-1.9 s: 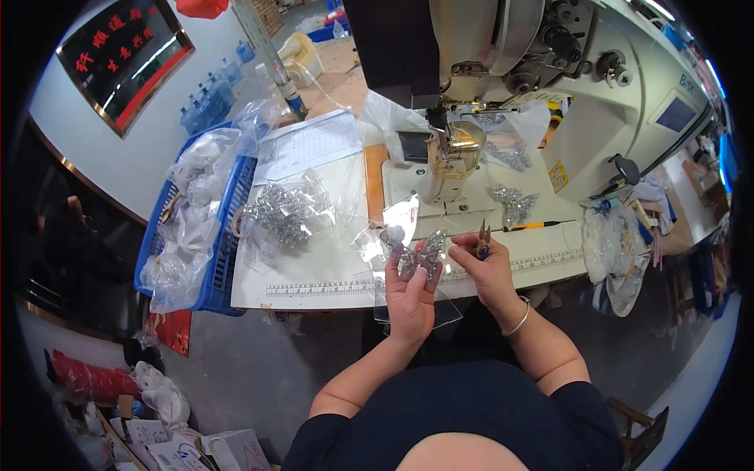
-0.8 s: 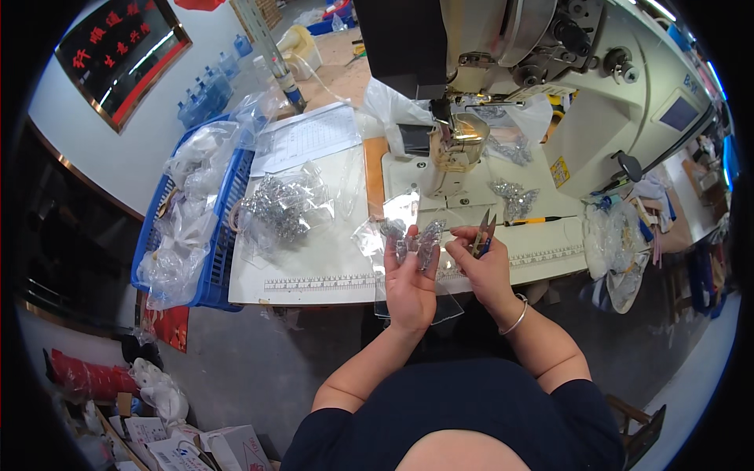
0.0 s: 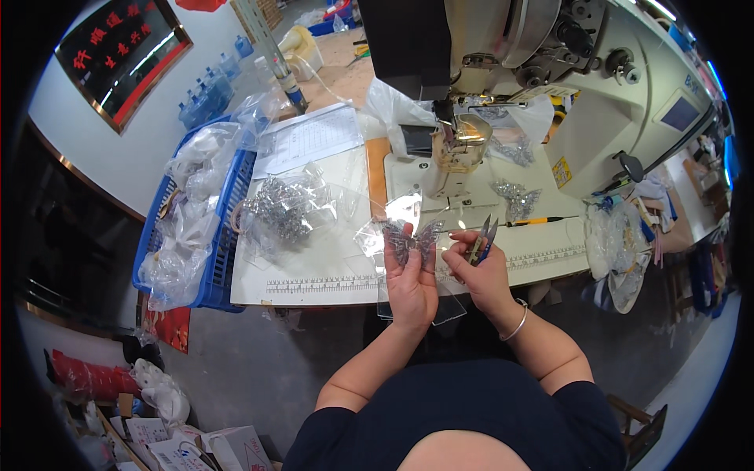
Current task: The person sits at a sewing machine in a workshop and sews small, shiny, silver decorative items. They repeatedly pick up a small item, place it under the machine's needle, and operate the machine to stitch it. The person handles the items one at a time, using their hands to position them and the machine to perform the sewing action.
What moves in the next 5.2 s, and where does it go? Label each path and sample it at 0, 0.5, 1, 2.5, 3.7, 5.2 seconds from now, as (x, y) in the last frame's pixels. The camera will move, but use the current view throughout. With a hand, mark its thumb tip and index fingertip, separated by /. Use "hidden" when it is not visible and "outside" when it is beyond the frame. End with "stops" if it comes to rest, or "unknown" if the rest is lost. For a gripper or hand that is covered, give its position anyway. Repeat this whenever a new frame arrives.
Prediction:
silver rhinestone butterfly on clear plastic strap: (412, 243) (412, 244) (407, 242) (411, 251) (435, 260) (419, 255)
small thread snips: (482, 240) (477, 244) (484, 248) (496, 232) (445, 223) (420, 220)
left hand: (413, 252)/(391, 227) (415, 254)/(389, 228) (414, 253)/(388, 229) (411, 265)/(392, 230) (430, 270)/(433, 239) (413, 260)/(412, 244)
right hand: (446, 256)/(451, 239) (442, 258)/(449, 240) (448, 260)/(452, 241) (458, 246)/(455, 226) (429, 248)/(429, 235) (412, 240)/(414, 231)

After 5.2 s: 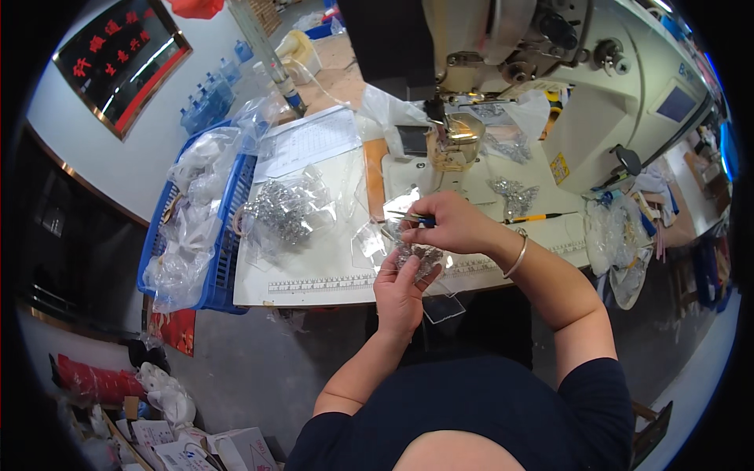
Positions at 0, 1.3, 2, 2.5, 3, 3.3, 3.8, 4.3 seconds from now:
silver rhinestone butterfly on clear plastic strap: (417, 254) (396, 255) (416, 243) (444, 258) (466, 191) (450, 153) stops
small thread snips: (415, 219) (492, 214) (525, 233) stops
left hand: (412, 259)/(410, 243) (399, 259)/(391, 243) (416, 258)/(427, 241) (443, 265)/(440, 196) (451, 194)/(446, 174) (435, 146)/(435, 128) (437, 136)/(441, 91) (428, 134)/(437, 85)
right hand: (409, 240)/(412, 230) (481, 222)/(490, 210) (456, 272)/(437, 246) (459, 245)/(460, 245) (481, 175)/(483, 181) (463, 132)/(469, 142) stops

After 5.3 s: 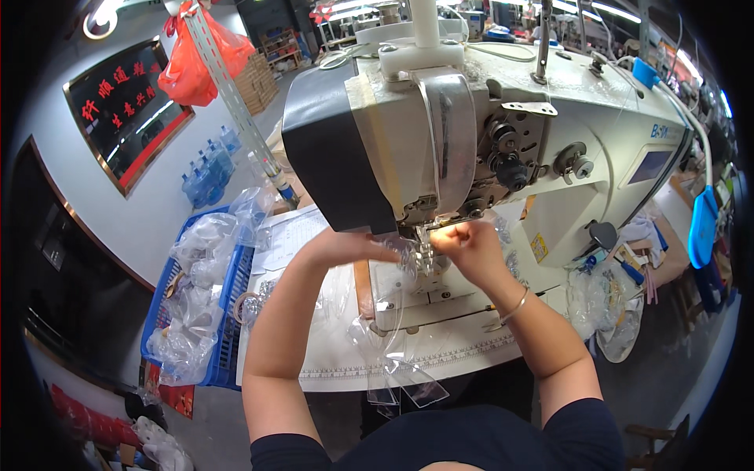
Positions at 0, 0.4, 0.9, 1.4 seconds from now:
silver rhinestone butterfly on clear plastic strap: (421, 258) (435, 324) (407, 357) (403, 367)
small thread snips: (494, 325) (494, 325) (515, 300) (428, 397)
left hand: (401, 264)/(404, 230) (413, 343)/(420, 319) (393, 369)/(399, 351) (392, 369)/(394, 350)
right hand: (437, 240)/(443, 246) (458, 313)/(456, 315) (520, 305)/(518, 299) (435, 372)/(420, 369)

